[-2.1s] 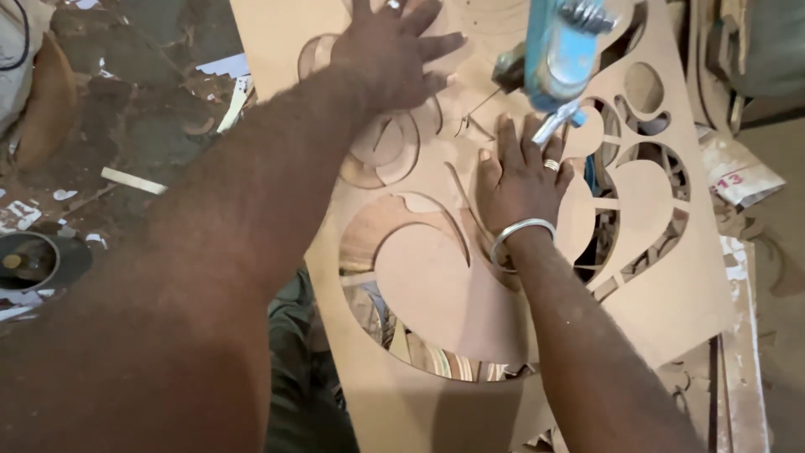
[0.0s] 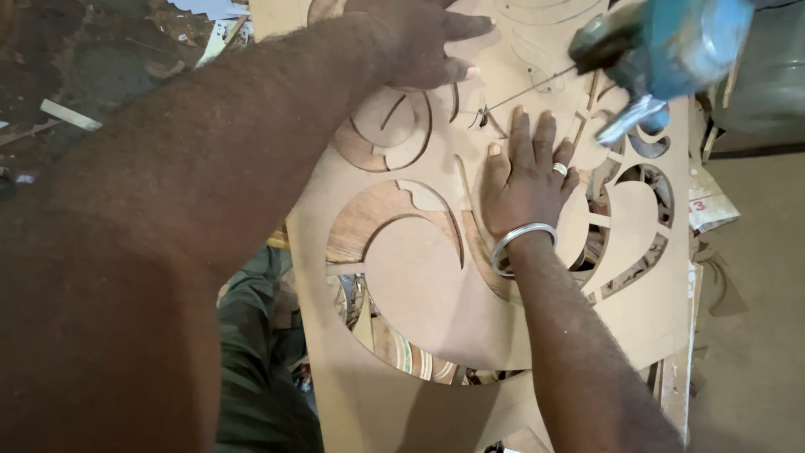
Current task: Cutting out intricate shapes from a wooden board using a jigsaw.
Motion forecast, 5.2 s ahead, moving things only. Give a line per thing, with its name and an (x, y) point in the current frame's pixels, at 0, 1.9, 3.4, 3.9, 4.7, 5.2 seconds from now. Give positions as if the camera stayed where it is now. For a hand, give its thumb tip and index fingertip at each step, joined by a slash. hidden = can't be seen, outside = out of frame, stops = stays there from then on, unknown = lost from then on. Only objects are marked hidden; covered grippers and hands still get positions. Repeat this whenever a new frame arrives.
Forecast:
large tan wooden board with ornamental cutouts: (497, 38) (495, 44) (485, 40) (484, 45) (476, 27) (468, 29)
left hand: (466, 75)/(488, 19) (472, 54)/(433, 43) unknown
right hand: (493, 153)/(521, 112) (492, 140)/(519, 99) (492, 136)/(517, 93) (492, 136)/(518, 94) (490, 135)/(508, 84) (494, 148)/(505, 95)

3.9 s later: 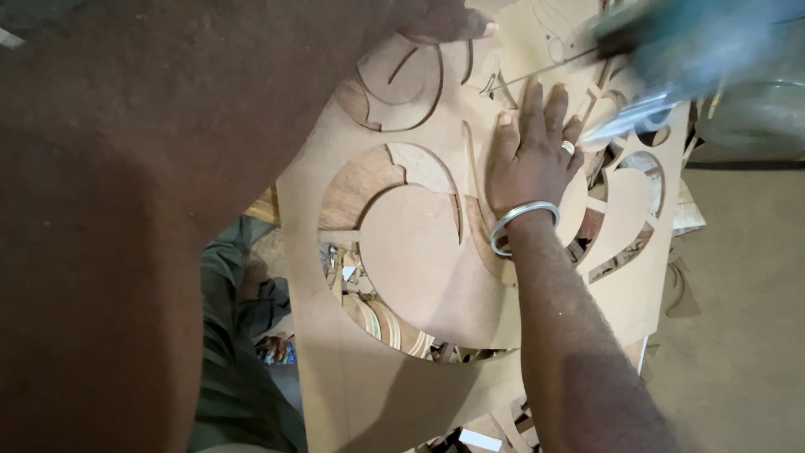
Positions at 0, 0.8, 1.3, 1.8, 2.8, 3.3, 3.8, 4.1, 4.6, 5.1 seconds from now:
large tan wooden board with ornamental cutouts: (509, 23) (504, 1) (497, 2) outside (458, 7) (435, 9) (395, 26) (390, 31) (388, 31) (384, 37)
right hand: (503, 123)/(535, 81) (501, 121)/(528, 70) (503, 135)/(523, 81) (505, 149)/(515, 94) (503, 152)/(505, 99) (501, 145)/(496, 91) (501, 127)/(491, 75) (496, 117)/(489, 63) (501, 114)/(491, 63) (529, 187)/(550, 186)

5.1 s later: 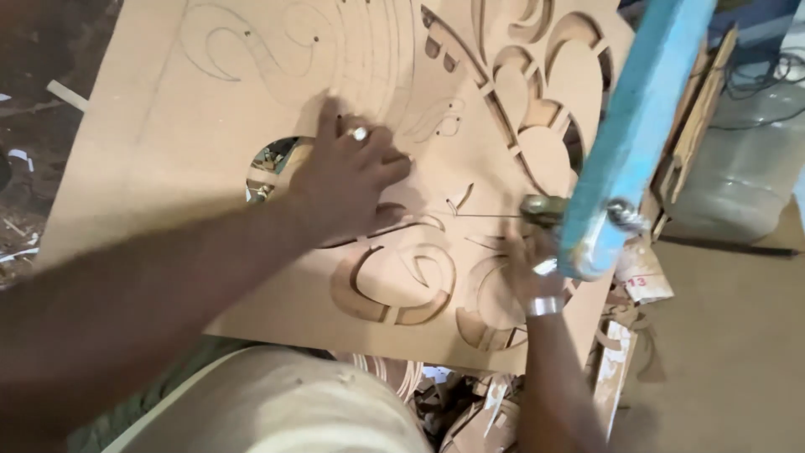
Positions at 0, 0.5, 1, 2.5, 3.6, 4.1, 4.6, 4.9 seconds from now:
left hand: (400, 219)/(403, 161) (394, 222)/(417, 155) (400, 222)/(421, 157) (398, 217)/(417, 149) (390, 214)/(416, 152) (395, 208)/(421, 141) (408, 208)/(427, 140) (415, 208)/(429, 136)
right hand: (508, 237)/(527, 236) (568, 358)/(557, 347) (571, 333)/(562, 310) (568, 323)/(554, 308) (535, 370)/(520, 356) (551, 341)/(537, 327) (473, 264)/(506, 236) (461, 239)/(490, 209)

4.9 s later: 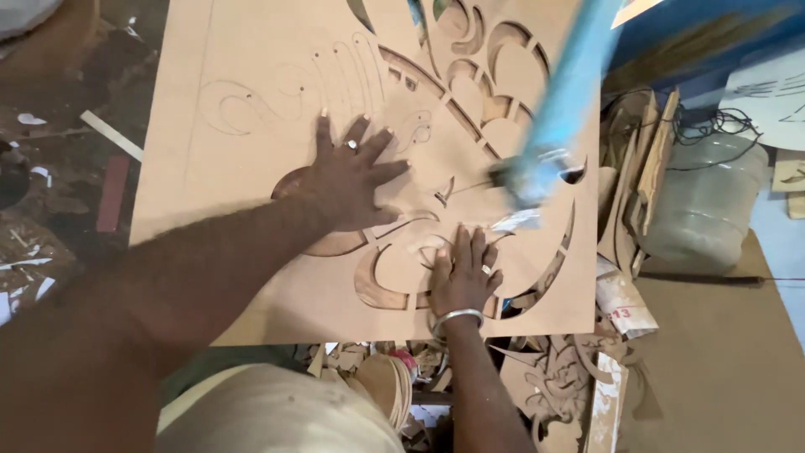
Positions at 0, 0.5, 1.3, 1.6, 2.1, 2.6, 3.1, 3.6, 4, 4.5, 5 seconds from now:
large tan wooden board with ornamental cutouts: (380, 141) (366, 142) (378, 171) (383, 195) (381, 213) (381, 213) (383, 209) (381, 208) (376, 209) stops
left hand: (396, 220)/(405, 164) (397, 220)/(396, 164) (410, 246)/(422, 199) (420, 266)/(423, 216) (425, 155)/(431, 110) stops
right hand: (440, 256)/(462, 229) (452, 239)/(468, 207) (489, 207)/(492, 202) (487, 188)/(496, 164) (481, 182)/(489, 156) (481, 181)/(490, 152) (484, 176)/(492, 148) (481, 177)/(490, 150) (479, 186)/(492, 152) (479, 183)/(490, 156) (480, 180)/(490, 154)

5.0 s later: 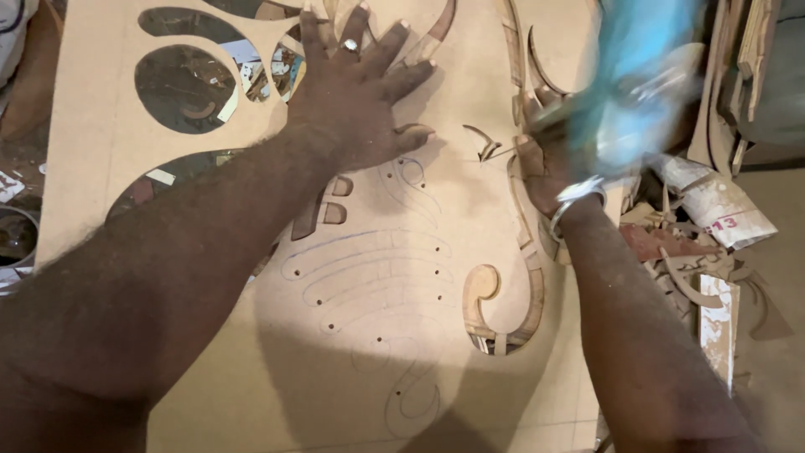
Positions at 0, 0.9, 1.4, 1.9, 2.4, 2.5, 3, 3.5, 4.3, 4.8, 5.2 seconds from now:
large tan wooden board with ornamental cutouts: (384, 216) (386, 212) (387, 213) (385, 217) (382, 214) (378, 212) (370, 200) (370, 175) (371, 172) (363, 164) (364, 157)
left hand: (427, 136)/(427, 59) (434, 132)/(435, 55) (433, 130)/(434, 56) (428, 134)/(435, 59) (428, 131)/(436, 59) (424, 132)/(435, 61) (428, 137)/(441, 65) (441, 125)/(464, 54) (446, 121)/(466, 48) (447, 121)/(469, 52) (447, 135)/(451, 82)
right hand: (520, 140)/(529, 97) (527, 146)/(536, 106) (525, 144)/(533, 102) (523, 152)/(533, 109) (526, 157)/(536, 117) (525, 164)/(543, 119) (521, 168)/(532, 163) (521, 169)/(541, 133) (524, 176)/(537, 157) (518, 181)/(540, 158) (518, 185)/(540, 159)

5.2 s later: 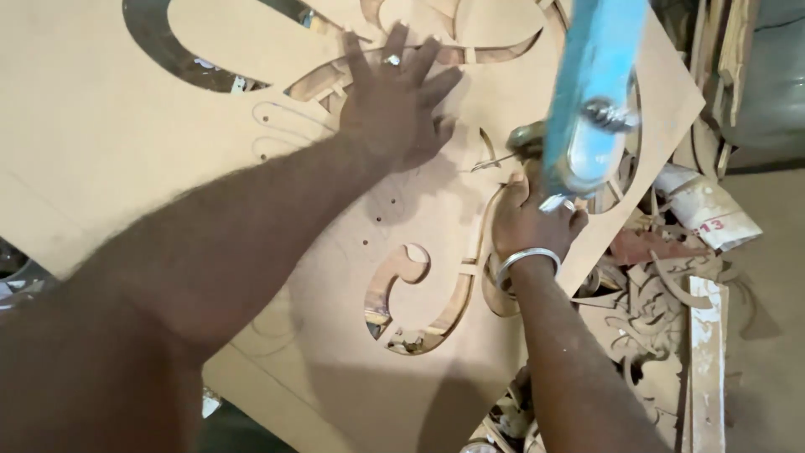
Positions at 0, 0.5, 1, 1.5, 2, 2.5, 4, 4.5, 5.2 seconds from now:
large tan wooden board with ornamental cutouts: (358, 142) (366, 116) (373, 100) (383, 94) (368, 100) (376, 96) (442, 107) (470, 101) (482, 78)
left hand: (446, 123)/(452, 67) (465, 102)/(473, 42) (471, 94)/(489, 36) (468, 71)/(476, 11) (418, 169)/(417, 103) (412, 168)/(422, 105) (421, 165)/(452, 114) (457, 131)/(480, 86) (482, 95)/(496, 46)
right hand: (515, 178)/(539, 152) (515, 177)/(544, 155) (505, 187)/(540, 161) (480, 196)/(523, 179) (516, 190)/(551, 143) (519, 184)/(533, 147) (513, 260)/(560, 238) (515, 235)/(541, 199) (506, 208)/(534, 173)

